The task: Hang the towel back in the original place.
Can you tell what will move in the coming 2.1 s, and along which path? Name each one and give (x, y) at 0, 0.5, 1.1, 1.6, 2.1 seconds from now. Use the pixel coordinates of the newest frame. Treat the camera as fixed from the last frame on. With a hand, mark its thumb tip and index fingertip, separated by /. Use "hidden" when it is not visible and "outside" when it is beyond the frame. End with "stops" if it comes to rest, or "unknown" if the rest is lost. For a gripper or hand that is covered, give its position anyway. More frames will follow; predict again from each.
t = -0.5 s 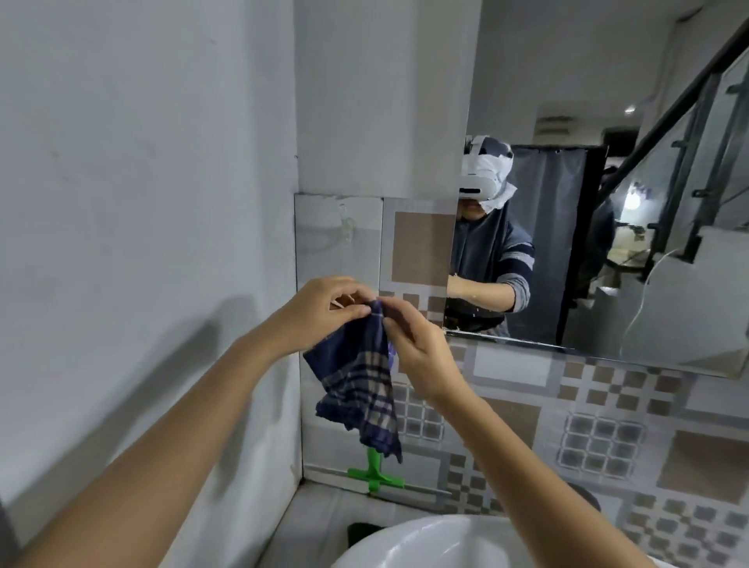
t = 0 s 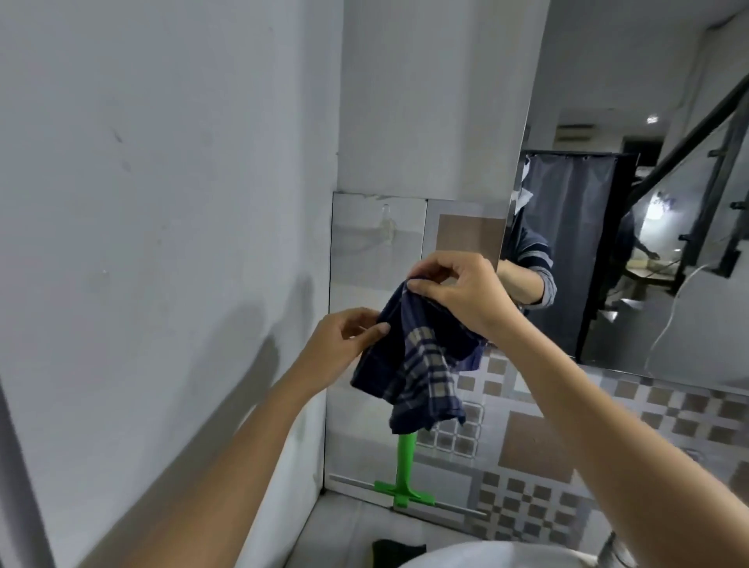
navy plaid towel: (418, 355) (384, 235) (379, 252) (382, 258) (384, 256)
left hand: (396, 323)/(394, 323) (359, 186)/(366, 181) (367, 215)/(370, 207) (377, 232)/(378, 217) (377, 225)/(361, 196)
right hand: (407, 281)/(407, 278) (402, 179)/(396, 180) (383, 218)/(398, 202) (388, 234)/(391, 213) (403, 234)/(418, 206)

